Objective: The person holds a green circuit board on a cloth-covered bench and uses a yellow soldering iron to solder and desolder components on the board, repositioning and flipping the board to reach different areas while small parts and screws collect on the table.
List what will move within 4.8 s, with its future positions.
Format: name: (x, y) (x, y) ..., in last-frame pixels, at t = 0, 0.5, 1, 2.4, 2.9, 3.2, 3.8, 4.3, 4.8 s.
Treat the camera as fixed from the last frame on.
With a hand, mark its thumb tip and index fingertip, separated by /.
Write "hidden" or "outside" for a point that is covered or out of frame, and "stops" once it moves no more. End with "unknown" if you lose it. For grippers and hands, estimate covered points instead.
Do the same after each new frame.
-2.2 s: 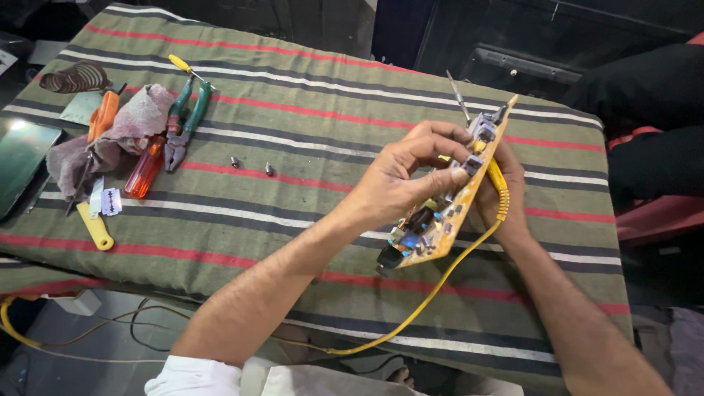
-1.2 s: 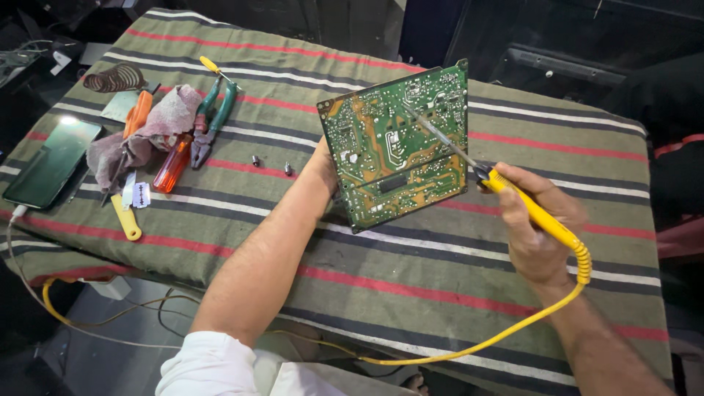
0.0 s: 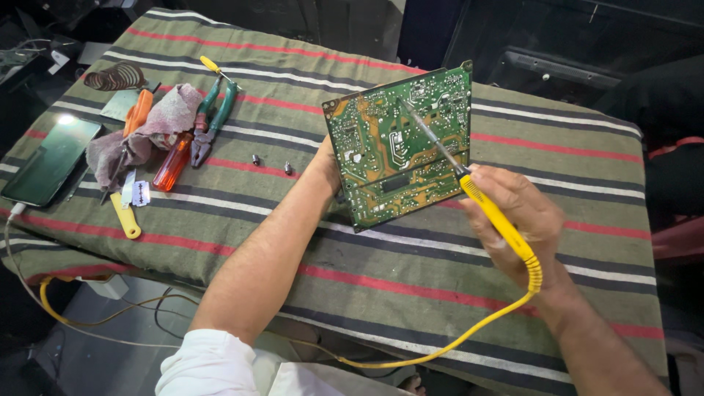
yellow soldering iron: (477, 196) (467, 204) (465, 205) (468, 206) (473, 197) (486, 186) (498, 167) (497, 158) (497, 159)
left hand: (372, 95)/(413, 98) (372, 97)/(409, 98) (374, 94)/(411, 96) (373, 100)/(410, 102) (379, 101)/(413, 104) (379, 96)/(417, 100) (364, 106)/(387, 109) (366, 111)/(386, 116) (367, 110)/(387, 116)
right hand: (467, 200)/(475, 175) (457, 202)/(459, 185) (453, 204)/(455, 189) (458, 206)/(461, 187) (463, 204)/(468, 182) (475, 192)/(483, 166) (498, 172)/(492, 150) (501, 164)/(491, 146) (502, 162)/(488, 152)

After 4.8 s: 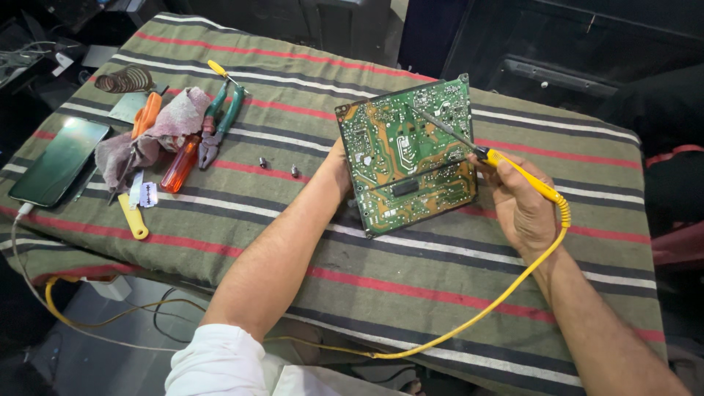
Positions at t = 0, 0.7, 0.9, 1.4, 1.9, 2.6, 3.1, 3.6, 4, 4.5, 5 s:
green circuit board: (408, 155) (410, 155) (409, 155) (409, 156) (409, 156) (409, 157) (406, 157) (405, 162) (396, 176) (394, 194) (394, 194)
yellow soldering iron: (502, 164) (503, 162) (502, 163) (504, 165) (502, 165) (500, 165) (499, 165) (497, 166) (494, 169) (534, 165) (529, 195)
small black capacitor: hidden hidden hidden hidden hidden hidden hidden hidden hidden (314, 126) (288, 156)
left hand: (372, 115)/(392, 122) (376, 115)/(394, 120) (374, 115)/(393, 121) (374, 113)/(391, 121) (374, 112)/(391, 121) (374, 114)/(389, 121) (379, 116)/(392, 122) (385, 113)/(392, 110) (359, 115)/(356, 114) (316, 132)/(317, 126) (289, 130)/(296, 122)
right hand: (507, 167)/(493, 158) (509, 166)/(497, 159) (507, 167)/(494, 160) (508, 167)/(495, 161) (506, 167)/(492, 159) (507, 167)/(490, 159) (503, 167)/(487, 159) (504, 165)/(485, 158) (501, 168)/(485, 163) (522, 166)/(519, 152) (522, 205)/(519, 181)

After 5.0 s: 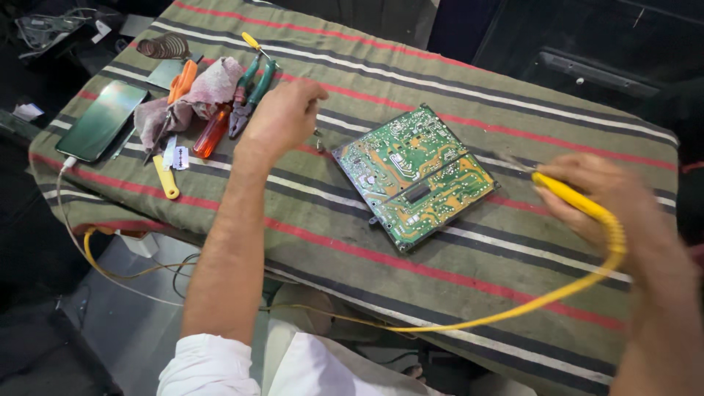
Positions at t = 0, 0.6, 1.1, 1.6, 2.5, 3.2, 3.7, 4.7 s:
green circuit board: (415, 177) (416, 176) (431, 171) (482, 139) (508, 127) (498, 152) (492, 144) (465, 161)
yellow soldering iron: (553, 187) (569, 156) (535, 164) (608, 140) (610, 146) (580, 149) (571, 151) (540, 178)
left hand: (316, 106)/(324, 99) (388, 117)/(390, 119) (407, 112)/(420, 106) (432, 99)/(444, 89) (440, 103)/(457, 88) (450, 132)/(463, 125) (461, 126)/(480, 119) (415, 129)/(424, 133)
right hand: (545, 196)/(545, 172) (553, 148)/(558, 129) (516, 161)/(520, 148) (585, 140)/(598, 122) (583, 143)/(601, 129) (558, 147)/(572, 129) (554, 143)/(559, 128) (558, 170)/(535, 166)

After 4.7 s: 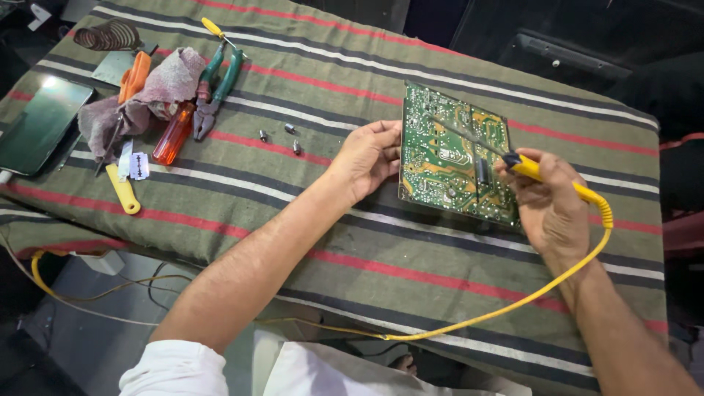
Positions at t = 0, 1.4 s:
right hand: (551, 161)/(526, 157) (535, 168)/(519, 168)

